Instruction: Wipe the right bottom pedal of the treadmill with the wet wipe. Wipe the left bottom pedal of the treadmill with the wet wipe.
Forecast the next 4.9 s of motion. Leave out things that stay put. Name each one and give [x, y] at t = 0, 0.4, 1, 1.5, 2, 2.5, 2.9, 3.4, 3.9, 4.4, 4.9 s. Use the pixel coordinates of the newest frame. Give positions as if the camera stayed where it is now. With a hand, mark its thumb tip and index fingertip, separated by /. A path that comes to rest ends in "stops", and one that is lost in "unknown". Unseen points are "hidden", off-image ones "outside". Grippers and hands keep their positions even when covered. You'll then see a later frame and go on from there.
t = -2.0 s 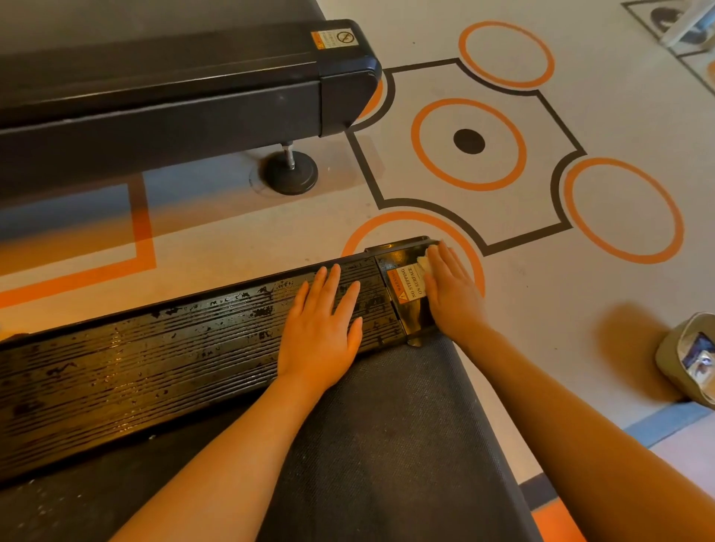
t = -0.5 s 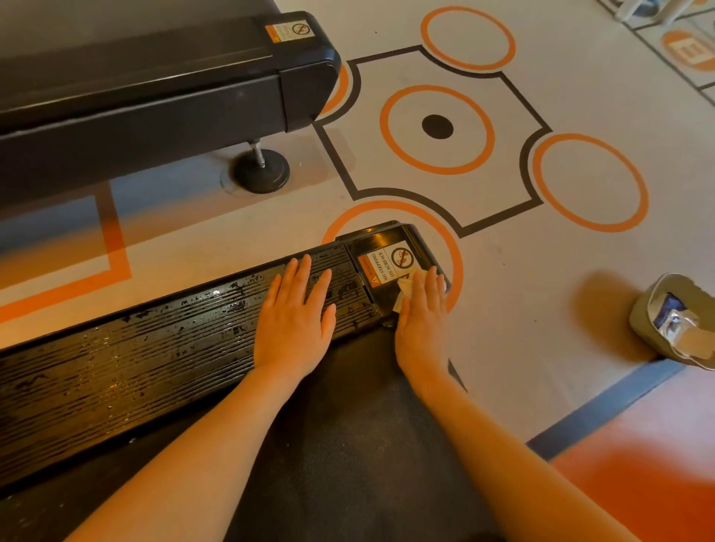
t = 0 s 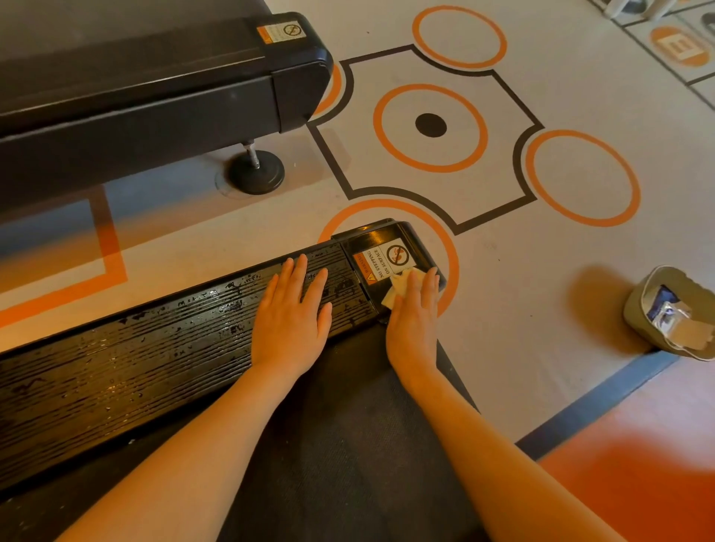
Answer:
white wet wipe: [399, 285] [378, 299] [368, 248] [370, 238] [356, 243] [362, 256] [367, 278] [330, 261] [64, 314] outside hidden
left hand: [328, 299]/[318, 265] [326, 303]/[316, 270] [326, 305]/[316, 271] [330, 294]/[318, 255] [330, 295]/[320, 256] [327, 307]/[317, 275] [328, 297]/[321, 260] [248, 277]/[254, 239] outside outside unknown
right hand: [398, 306]/[412, 268] [376, 322]/[396, 283] [375, 259]/[375, 226] [371, 235]/[367, 218] [355, 239]/[350, 224] [368, 257]/[368, 230] [371, 282]/[373, 260] [333, 262]/[334, 242] [44, 298]/[62, 269] outside unknown

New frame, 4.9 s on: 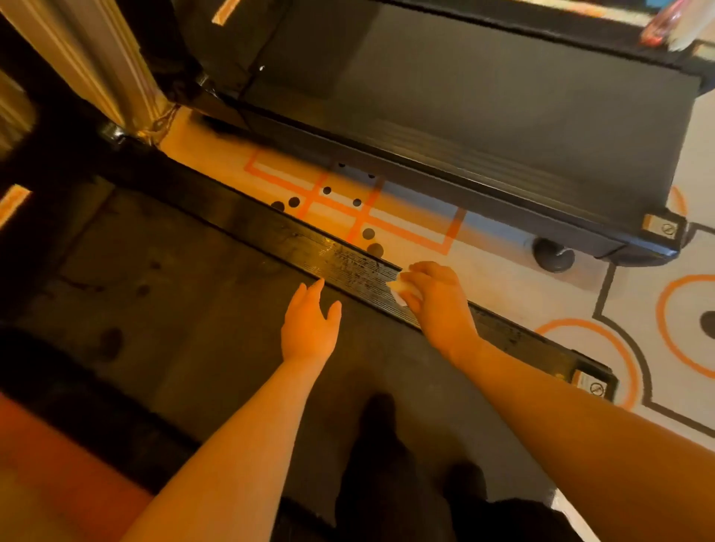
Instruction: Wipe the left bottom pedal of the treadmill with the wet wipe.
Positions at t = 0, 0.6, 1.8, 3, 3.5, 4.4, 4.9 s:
white wet wipe: [399, 288] [99, 237] outside outside outside [5, 370] [12, 374]
left hand: [335, 299]/[318, 274] outside outside outside outside [19, 385]/outside [26, 384]/[7, 400]
right hand: [404, 292]/[404, 276] [99, 237]/[97, 209] outside outside outside [8, 368]/outside [15, 369]/outside

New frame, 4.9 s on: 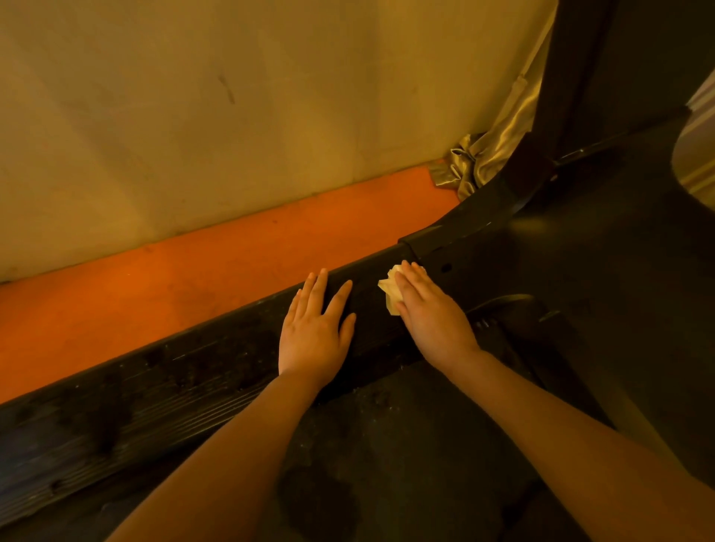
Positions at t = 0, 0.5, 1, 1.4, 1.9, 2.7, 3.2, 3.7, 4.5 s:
white wet wipe: [392, 291] [389, 283] [386, 278] [386, 298] [366, 273] [354, 288] [371, 338] [342, 298] [327, 305]
left hand: [353, 310]/[345, 272] [353, 310]/[344, 274] [343, 315]/[338, 277] [306, 340]/[298, 300] [302, 341]/[295, 302] [300, 347]/[292, 306] [300, 348]/[292, 307] [298, 347]/[292, 307] [261, 349]/[246, 312]
right hand: [398, 299]/[394, 259] [397, 298]/[389, 258] [392, 287]/[387, 250] [391, 307]/[390, 272] [373, 279]/[366, 249] [360, 293]/[351, 261] [380, 353]/[366, 314] [349, 305]/[333, 274] [333, 313]/[321, 277]

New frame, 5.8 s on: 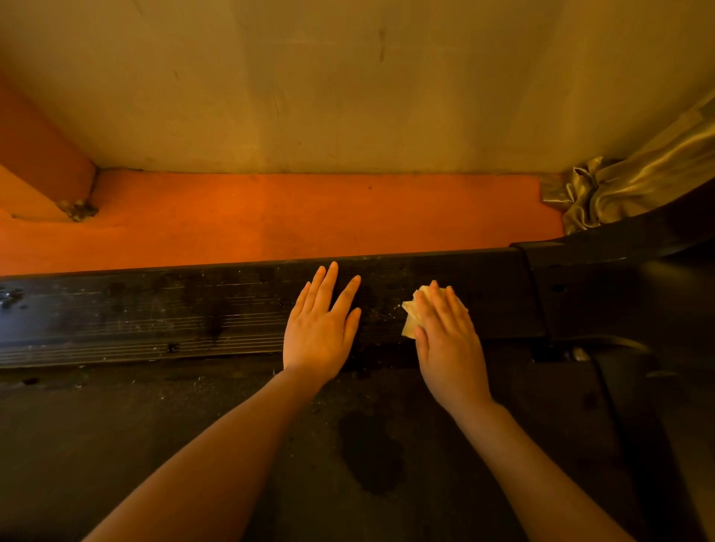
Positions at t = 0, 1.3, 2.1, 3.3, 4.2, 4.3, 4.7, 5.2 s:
white wet wipe: [413, 314] [389, 281] [385, 289] [416, 291] [403, 280] [405, 287] [405, 328] [363, 314]
left hand: [356, 306]/[352, 270] [357, 307]/[352, 272] [334, 298]/[322, 262] [411, 300]/[414, 262] [399, 282]/[409, 250] [400, 292]/[409, 258] [394, 352]/[399, 320] [365, 333]/[360, 300]
right hand: [419, 325]/[419, 288] [394, 287]/[393, 253] [392, 298]/[389, 263] [453, 296]/[456, 272] [452, 296]/[461, 272] [452, 297]/[461, 273] [453, 298]/[460, 275] [398, 294]/[404, 265]

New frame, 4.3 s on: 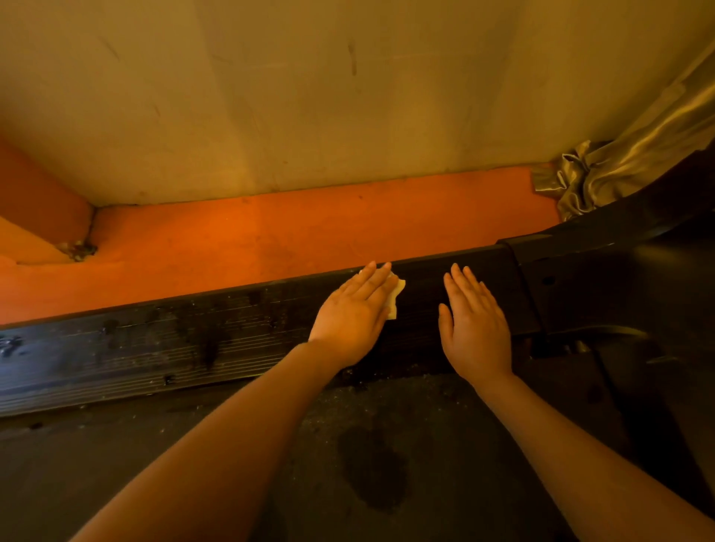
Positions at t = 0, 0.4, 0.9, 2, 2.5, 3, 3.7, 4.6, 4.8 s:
white wet wipe: [393, 296] [397, 338] [354, 328] [356, 324] [365, 336] [333, 338] [325, 321] [340, 282] [321, 284]
left hand: [388, 301]/[394, 266] [388, 363]/[391, 329] [357, 346]/[350, 313] [358, 344]/[357, 309] [360, 367]/[361, 327] [331, 360]/[330, 321] [324, 337]/[323, 297] [336, 286]/[342, 258] [318, 288]/[325, 260]
right hand: [440, 301]/[449, 275] [442, 302]/[448, 277] [386, 304]/[390, 274] [384, 306]/[392, 278] [387, 309]/[392, 278] [369, 307]/[382, 272] [354, 315]/[367, 288] stops

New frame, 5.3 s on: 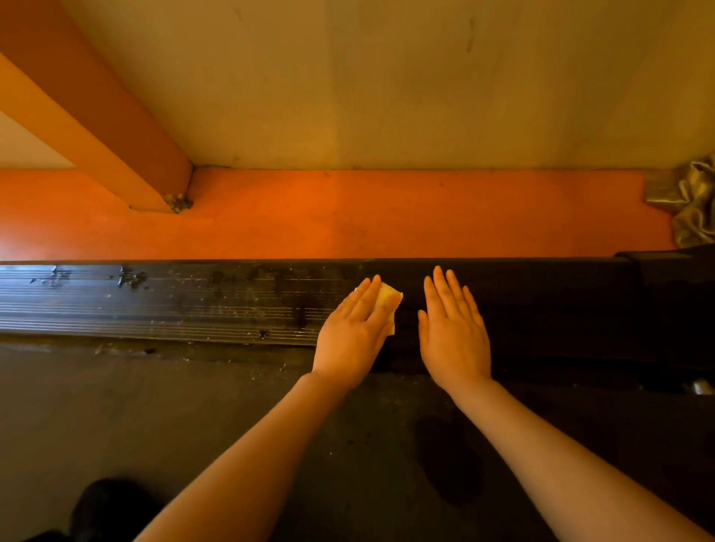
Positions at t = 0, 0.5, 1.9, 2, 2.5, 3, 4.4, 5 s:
white wet wipe: [389, 304] [379, 298] [358, 270] [357, 275] [353, 327] [341, 288] [314, 289] [314, 289]
left hand: [382, 334]/[392, 293] [384, 317]/[380, 280] [359, 269]/[356, 243] [358, 274]/[355, 243] [354, 340]/[350, 308] [346, 303]/[341, 268] [271, 307]/[276, 276] [273, 311]/[294, 286]
right hand: [421, 311]/[431, 277] [420, 312]/[429, 282] [398, 305]/[409, 273] [398, 304]/[409, 272] [394, 302]/[404, 271] [366, 305]/[376, 271] [337, 291]/[341, 250] [329, 307]/[343, 265]

